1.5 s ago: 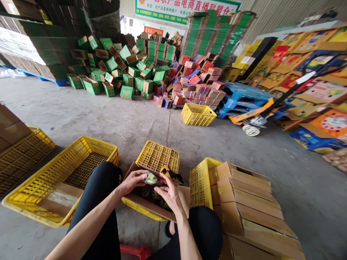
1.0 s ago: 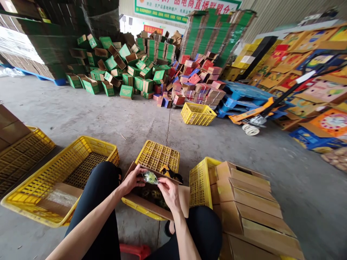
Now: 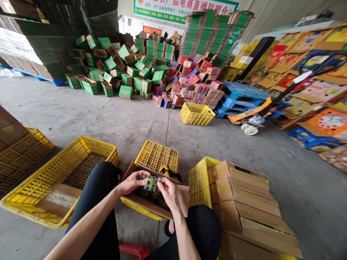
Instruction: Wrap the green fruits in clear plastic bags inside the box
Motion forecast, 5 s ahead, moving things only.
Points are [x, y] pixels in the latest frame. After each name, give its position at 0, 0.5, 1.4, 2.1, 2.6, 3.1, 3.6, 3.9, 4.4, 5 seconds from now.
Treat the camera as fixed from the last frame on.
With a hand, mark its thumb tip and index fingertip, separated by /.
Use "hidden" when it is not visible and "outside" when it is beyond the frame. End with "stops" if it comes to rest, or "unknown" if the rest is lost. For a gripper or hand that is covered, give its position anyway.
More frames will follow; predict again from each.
left hand: [147, 183]/[150, 176] [148, 183]/[151, 174] [150, 187]/[152, 177] [150, 190]/[149, 179] [146, 192]/[150, 180] [149, 192]/[152, 170] [148, 180]/[149, 174] [148, 182]/[147, 173] [149, 186]/[149, 175] [149, 186]/[150, 176]
right hand: [157, 181]/[157, 183] [161, 179]/[160, 180] [154, 184]/[153, 176] [148, 189]/[151, 175] [150, 185]/[153, 181] [156, 182]/[159, 182] [159, 183]/[162, 182] [159, 182]/[160, 179] [152, 188]/[153, 178] [152, 188]/[154, 177]

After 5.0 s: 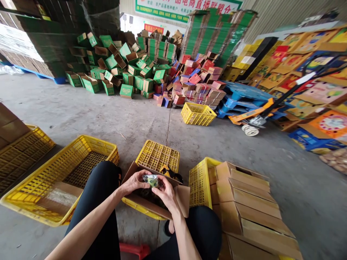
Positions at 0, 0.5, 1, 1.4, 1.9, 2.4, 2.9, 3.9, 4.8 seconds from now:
right hand: [153, 188]/[155, 177] [155, 188]/[157, 178] [154, 188]/[153, 179] [153, 186]/[158, 171] [165, 176]/[162, 184] [160, 180]/[161, 185] [160, 180]/[161, 184] [163, 178]/[162, 181] [162, 179]/[161, 176]

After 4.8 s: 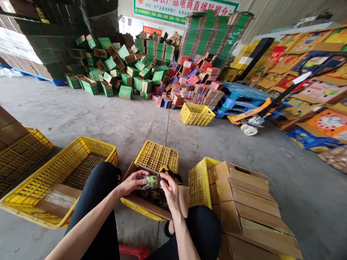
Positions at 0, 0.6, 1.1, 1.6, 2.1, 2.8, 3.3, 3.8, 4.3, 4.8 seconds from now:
green fruit in clear plastic bag: [152, 182] [151, 183] [149, 178] [150, 181] [153, 183] [151, 179] [152, 180] [149, 178] [149, 184] [146, 186]
left hand: [147, 181]/[148, 175] [146, 185]/[149, 172] [147, 183]/[151, 174] [149, 187]/[149, 180] [148, 177]/[151, 175] [146, 173]/[147, 173] [147, 181]/[147, 171] [148, 183]/[148, 172] [150, 189]/[151, 178] [147, 175]/[146, 180]
right hand: [161, 179]/[160, 176] [158, 185]/[157, 181] [156, 184]/[158, 183] [155, 183]/[156, 175] [158, 180]/[158, 184] [157, 182]/[158, 175] [156, 183]/[154, 183] [156, 182]/[157, 173] [154, 183]/[153, 185] [153, 182]/[152, 185]

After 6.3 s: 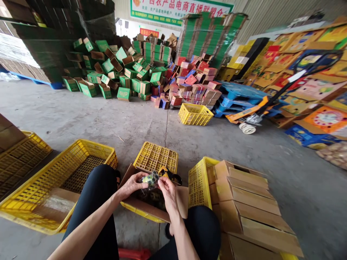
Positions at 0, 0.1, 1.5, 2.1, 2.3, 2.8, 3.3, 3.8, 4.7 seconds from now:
green fruit in clear plastic bag: [150, 180] [148, 179] [149, 179] [148, 183] [148, 183] [149, 181] [150, 182] [148, 184] [141, 178]
left hand: [148, 185]/[150, 176] [148, 186]/[149, 177] [146, 182]/[148, 176] [149, 189]/[149, 181] [149, 189]/[151, 180] [149, 189]/[150, 179] [143, 173]/[151, 175] [145, 180]/[148, 178] [144, 182]/[145, 171]
right hand: [158, 179]/[157, 179] [157, 180]/[156, 177] [159, 180]/[158, 181] [151, 184]/[152, 182] [153, 182]/[154, 184] [155, 181]/[157, 174] [159, 179]/[159, 179] [158, 182]/[155, 181] [149, 192]/[145, 189]

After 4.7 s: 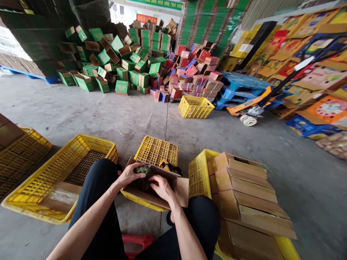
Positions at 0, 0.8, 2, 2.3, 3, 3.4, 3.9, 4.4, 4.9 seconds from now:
yellow-green spotted fruit in clear plastic bag: hidden hidden [149, 179] [153, 171] [152, 171] [151, 172] [151, 171] [150, 174] [150, 171]
left hand: [146, 174]/[147, 164] [138, 175]/[144, 172] [146, 166]/[151, 169] [147, 174]/[153, 168] [148, 172]/[150, 164] [145, 166]/[149, 166] [141, 159]/[149, 162] [145, 168]/[149, 168] [144, 166]/[147, 165]
right hand: [151, 183]/[147, 181] [152, 192]/[142, 195] [153, 177]/[151, 177] [160, 173]/[160, 172] [158, 173]/[159, 170] [159, 173]/[161, 173] [159, 174]/[161, 176] [158, 177]/[160, 179] [161, 172]/[160, 173]

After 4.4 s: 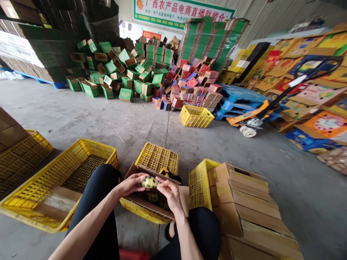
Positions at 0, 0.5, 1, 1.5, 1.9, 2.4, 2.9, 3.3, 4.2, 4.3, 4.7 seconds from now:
left hand: [145, 176]/[149, 176] [144, 174]/[147, 173] [146, 182]/[148, 172] [146, 175]/[148, 176] [147, 180]/[150, 174] [146, 179]/[147, 176] [146, 183]/[148, 176] [146, 179]/[149, 173] [147, 184]/[150, 171] [146, 183]/[149, 169] [147, 181]/[149, 177]
right hand: [158, 186]/[160, 188] [161, 181]/[160, 181] [157, 182]/[157, 177] [160, 181]/[159, 176] [157, 183]/[158, 176] [156, 187]/[155, 176] [160, 180]/[157, 177] [159, 183]/[159, 177] [155, 186]/[158, 176] [155, 187]/[158, 176] [154, 191]/[156, 173]

